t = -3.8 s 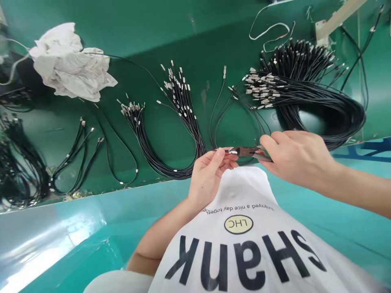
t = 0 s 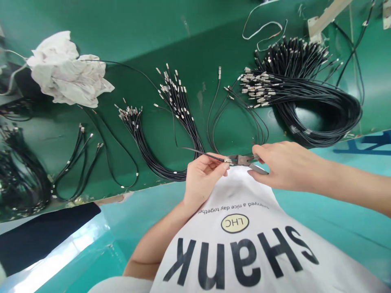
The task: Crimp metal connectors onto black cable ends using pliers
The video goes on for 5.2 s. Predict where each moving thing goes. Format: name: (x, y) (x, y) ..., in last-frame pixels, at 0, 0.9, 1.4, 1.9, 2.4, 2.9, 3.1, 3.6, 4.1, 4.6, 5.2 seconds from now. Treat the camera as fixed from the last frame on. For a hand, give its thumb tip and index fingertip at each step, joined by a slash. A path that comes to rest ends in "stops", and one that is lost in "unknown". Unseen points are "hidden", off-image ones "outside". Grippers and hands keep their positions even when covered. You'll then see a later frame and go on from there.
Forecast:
pliers: (249, 161) (250, 160) (248, 164) (249, 144) (239, 133) (231, 139) stops
black cable with metal connector: (188, 149) (191, 149) (191, 150) (187, 152) (181, 155) (176, 155) (188, 157) (208, 164) (212, 173) (208, 176) (212, 172)
small metal connector shell: (229, 160) (232, 161) (232, 162) (231, 138) (215, 123) stops
left hand: (229, 163)/(227, 161) (231, 164)/(228, 161) (229, 165)/(227, 161) (216, 152)/(218, 153) (213, 152)/(211, 158) (209, 150)/(206, 159) (220, 163)/(220, 171) (221, 164)/(223, 158) (215, 165)/(219, 163) (214, 164)/(215, 166) (216, 161)/(218, 162)
right hand: (253, 170)/(266, 166) (257, 162)/(265, 158) (254, 172)/(267, 173) (252, 151)/(261, 149) (234, 143)/(246, 133) (222, 158)/(219, 154) (224, 154)/(221, 153) (228, 155)/(225, 156) (220, 150)/(225, 157) (213, 154)/(222, 160) (215, 157)/(220, 161)

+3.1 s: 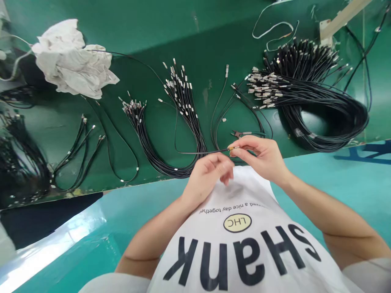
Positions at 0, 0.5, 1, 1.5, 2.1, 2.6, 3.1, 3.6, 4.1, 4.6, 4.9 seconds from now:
black cable with metal connector: (195, 153) (216, 162) (221, 170) (216, 173) (220, 170) (220, 173) (219, 162) (214, 178) (212, 179) (209, 181) (212, 165)
left hand: (229, 161)/(228, 169) (229, 162)/(232, 156) (224, 162)/(229, 161) (223, 162)/(224, 164) (225, 159)/(227, 160) (224, 159)/(227, 162) (217, 150)/(218, 154) (215, 150)/(217, 154) (209, 139)/(209, 141) (207, 134)/(208, 142) (205, 138)/(209, 123)
right hand: (233, 153)/(230, 151) (238, 153)/(235, 155) (231, 147)/(234, 155) (224, 151)/(232, 158) (225, 154)/(230, 159) (223, 155)/(230, 159) (213, 166)/(225, 153) (221, 155)/(217, 160) (226, 159)/(220, 165) (229, 155)/(219, 161) (224, 160)/(216, 159)

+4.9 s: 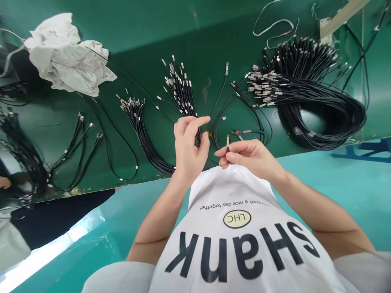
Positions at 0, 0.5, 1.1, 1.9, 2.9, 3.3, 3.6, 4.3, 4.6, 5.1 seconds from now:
black cable with metal connector: (214, 162) (225, 152) (224, 160) (224, 163) hidden hidden hidden (249, 178) (238, 154) (231, 147)
left hand: (207, 136)/(211, 120) (203, 150)/(214, 149) (218, 162)/(225, 164) (225, 157)/(223, 162) unknown
right hand: (226, 157)/(218, 156) (229, 156)/(225, 156) (239, 159)/(237, 164) (234, 162)/(230, 161) unknown

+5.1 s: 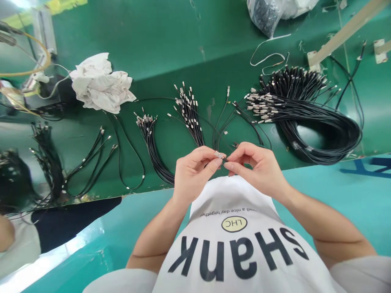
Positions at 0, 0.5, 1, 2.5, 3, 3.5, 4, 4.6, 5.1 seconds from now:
black cable with metal connector: (224, 160) (223, 166) (220, 187) (223, 163) (220, 184) (228, 180) (225, 162) (229, 183) (220, 196)
left hand: (221, 161)/(222, 161) (212, 160)/(214, 163) (207, 153)/(208, 167) (218, 160)/(222, 163) (223, 156)/(225, 154) (227, 162)/(225, 158) (225, 161)/(222, 161) (225, 170)/(225, 173) (226, 155)/(231, 157)
right hand: (225, 167)/(231, 165) (227, 170)/(231, 171) (233, 164)/(231, 169) (231, 167)/(230, 167) (228, 161)/(228, 170) (228, 165)/(230, 169) (225, 168)/(229, 168) (232, 164)/(230, 167) (231, 165)/(227, 172)

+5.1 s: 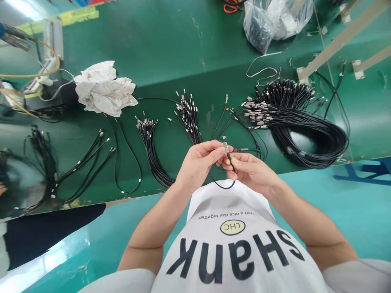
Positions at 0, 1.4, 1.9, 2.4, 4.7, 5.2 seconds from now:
black cable with metal connector: (221, 186) (226, 157) (221, 181) (209, 174) (73, 201) (53, 211)
left hand: (226, 149)/(231, 151) (225, 158)/(225, 161) (223, 155)/(223, 156) (204, 165)/(205, 164) outside outside
right hand: (230, 159)/(227, 166) (229, 162)/(228, 164) (224, 160)/(226, 164) (218, 159)/(217, 160) unknown

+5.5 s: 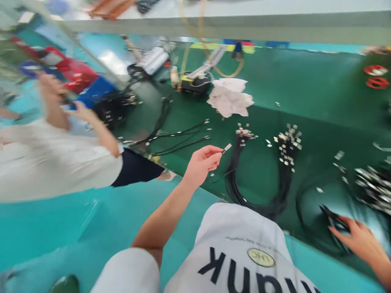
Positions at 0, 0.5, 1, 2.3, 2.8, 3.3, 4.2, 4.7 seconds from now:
black cable with metal connector: (222, 155) (377, 192) outside outside outside outside outside outside
left hand: (221, 155)/(221, 153) outside outside outside outside outside outside outside

